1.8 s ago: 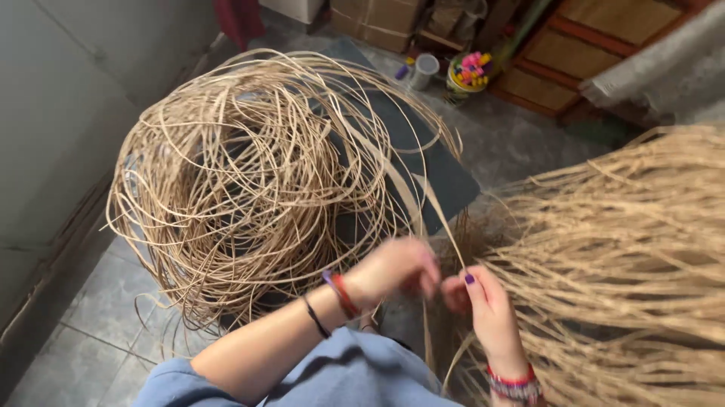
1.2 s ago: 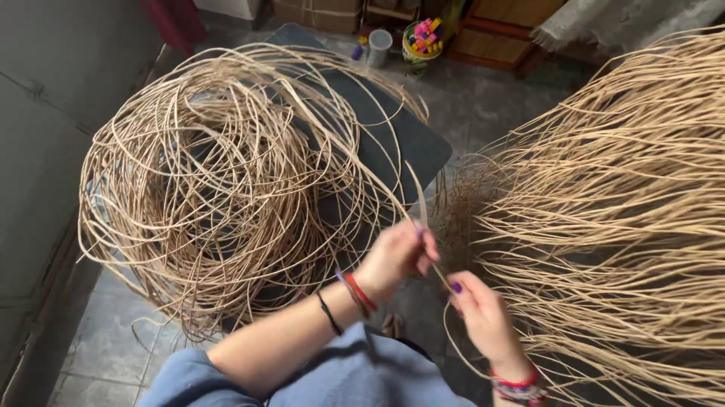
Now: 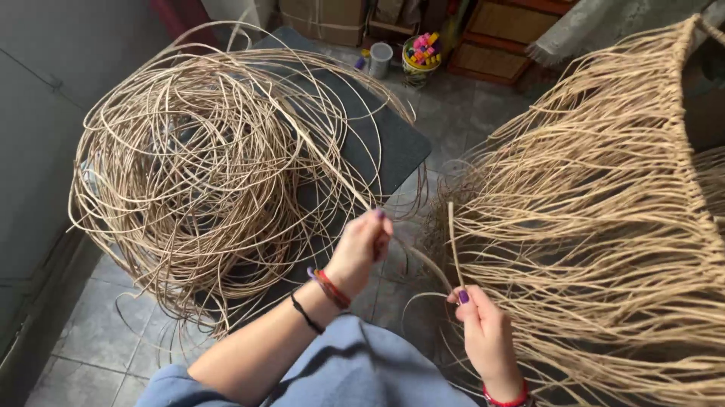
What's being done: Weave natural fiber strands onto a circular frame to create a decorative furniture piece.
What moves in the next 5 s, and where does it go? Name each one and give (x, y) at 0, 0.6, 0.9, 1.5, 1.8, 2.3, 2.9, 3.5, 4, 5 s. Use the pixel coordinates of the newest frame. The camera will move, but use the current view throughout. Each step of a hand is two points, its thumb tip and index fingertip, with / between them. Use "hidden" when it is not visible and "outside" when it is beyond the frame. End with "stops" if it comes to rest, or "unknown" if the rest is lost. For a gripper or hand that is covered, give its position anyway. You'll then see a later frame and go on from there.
long tan fiber strand: (428, 262) (420, 236) (403, 217) (438, 263) (479, 301) (524, 349) outside outside outside outside
left hand: (380, 212)/(390, 234) (443, 257)/(445, 278) (415, 228)/(426, 242) (397, 184)/(401, 197) (481, 259)/(483, 283) (539, 274)/(538, 302) outside (559, 361)/(588, 372) outside outside
right hand: (468, 300)/(451, 305) (448, 268)/(435, 261) (444, 262)/(435, 272) (478, 296)/(461, 300) (492, 330)/(469, 329) (530, 403)/(499, 393) outside outside outside outside

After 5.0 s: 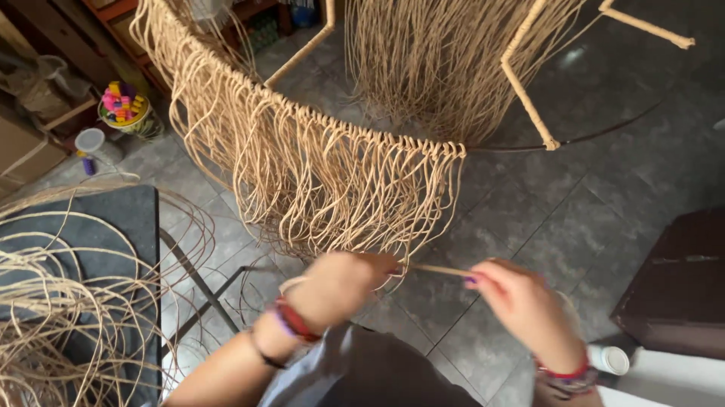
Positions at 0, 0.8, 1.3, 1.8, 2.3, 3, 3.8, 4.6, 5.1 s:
long tan fiber strand: (439, 270) (483, 229) (494, 222) (564, 190) (505, 168) (534, 205) (489, 179) (483, 185) (475, 183)
left hand: (375, 280)/(393, 273) (416, 231)/(423, 230) (441, 248)/(441, 249) (551, 236)/(552, 226) (498, 194)/(495, 218) (510, 153)/(501, 128) (432, 198)/(435, 201) (390, 201)/(399, 185) (449, 200)/(467, 166)
right hand: (475, 280)/(470, 281) (519, 235)/(521, 249) (527, 216)/(529, 221) (579, 132)/(575, 111) (534, 190)/(534, 160) (532, 190)/(520, 179) (499, 196)/(489, 209) (491, 207)/(479, 203) (483, 203)/(467, 202)

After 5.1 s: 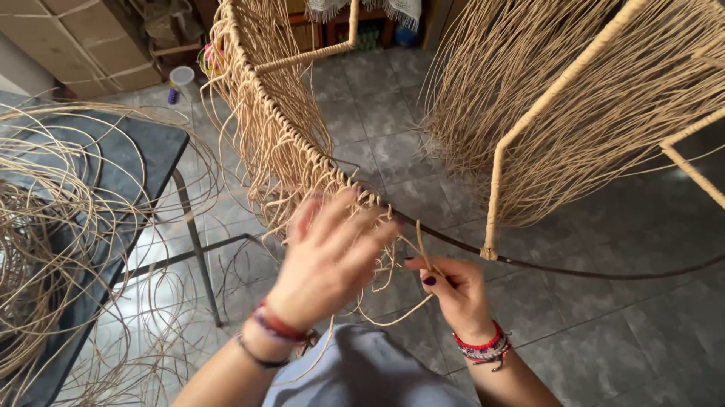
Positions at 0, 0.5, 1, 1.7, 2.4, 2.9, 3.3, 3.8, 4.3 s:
long tan fiber strand: (424, 249) (381, 273) (415, 244) (404, 249) (361, 238) (375, 210) hidden hidden hidden
left hand: (369, 253)/(397, 226) (406, 278)/(436, 250) (400, 167)/(411, 182) (325, 242)/(350, 252) (342, 282)/(342, 294) (362, 274)/(390, 235) (244, 293)/(258, 275) outside outside
right hand: (421, 273)/(409, 264) (418, 276)/(404, 276) (421, 276)/(422, 269) (403, 286)/(394, 276) (384, 230)/(400, 238) (401, 206)/(415, 199) (275, 304)/(254, 280) (53, 349)/(14, 336) (98, 219)/(81, 205)

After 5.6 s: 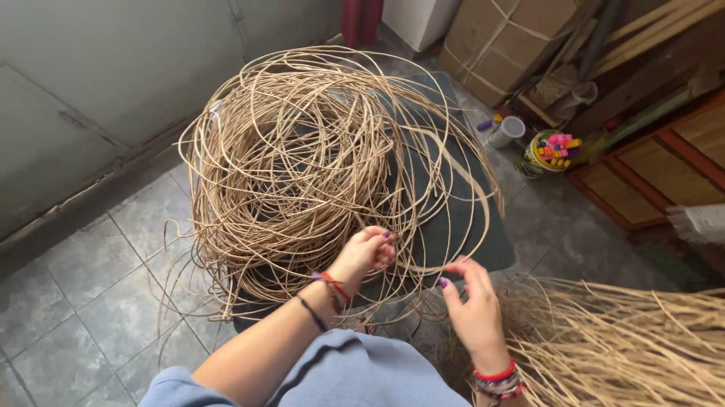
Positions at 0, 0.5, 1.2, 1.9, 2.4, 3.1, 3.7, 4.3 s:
long tan fiber strand: hidden hidden (351, 147) (369, 191) (337, 243) (370, 236) (396, 266) (411, 284)
left hand: (388, 239)/(391, 237) (292, 175)/(289, 160) (359, 156)/(353, 142) (371, 264)/(387, 240) (238, 172)/(254, 168) (371, 277)/(393, 260) (373, 234)/(394, 241) (358, 179)/(363, 188)
right hand: (443, 284)/(445, 271) (368, 257)/(368, 246) (362, 188)/(364, 173) (375, 199)/(362, 192) (412, 285)/(399, 277) (391, 255)/(383, 264) (411, 285)/(400, 297) (443, 321)/(430, 327)

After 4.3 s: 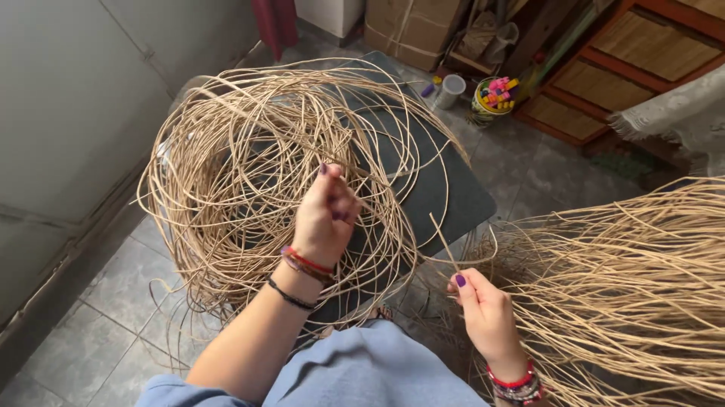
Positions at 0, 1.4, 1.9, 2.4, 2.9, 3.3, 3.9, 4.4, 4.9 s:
long tan fiber strand: (419, 256) (405, 242) (413, 247) (416, 249) (403, 252) (413, 286) (489, 405) outside outside
left hand: (336, 174)/(345, 181) (348, 188)/(362, 186) (349, 193)/(364, 197) (345, 200)/(357, 208) (349, 212)/(357, 218) (379, 244)/(387, 253) (500, 393)/(526, 397) outside outside
right hand: (460, 279)/(449, 289) (444, 281)/(433, 282) (453, 271)/(440, 279) (464, 278)/(449, 282) (457, 297)/(439, 294) (449, 333)/(435, 333) outside outside outside

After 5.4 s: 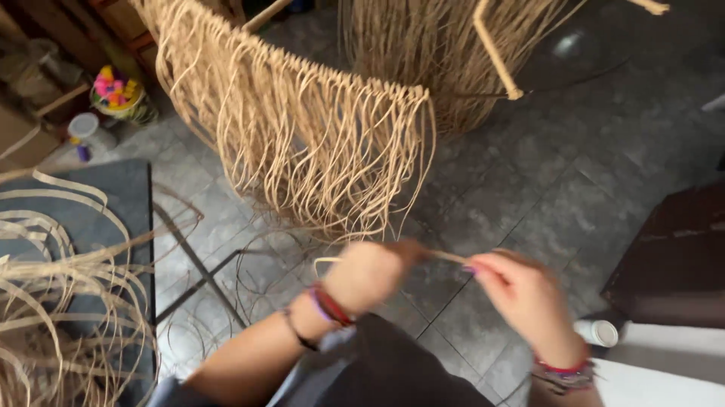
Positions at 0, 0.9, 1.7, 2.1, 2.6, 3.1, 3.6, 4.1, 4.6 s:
long tan fiber strand: (446, 257) (472, 220) (446, 195) (453, 195) (495, 111) (460, 101) (475, 114) (483, 129) (470, 108)
left hand: (404, 263)/(409, 251) (464, 222)/(458, 199) (413, 216)/(401, 221) (419, 212)/(423, 212) (475, 148)/(488, 115) (467, 127)/(463, 113) (511, 148)/(502, 153) (472, 92)/(470, 74) (446, 78)/(455, 83)
right hand: (478, 270)/(473, 265) (473, 206)/(465, 210) (479, 186)/(478, 197) (487, 187)/(480, 190) (509, 56)/(500, 40) (469, 100)/(461, 92) (493, 154)/(465, 136) (490, 131)/(486, 120) (478, 136)/(466, 141)

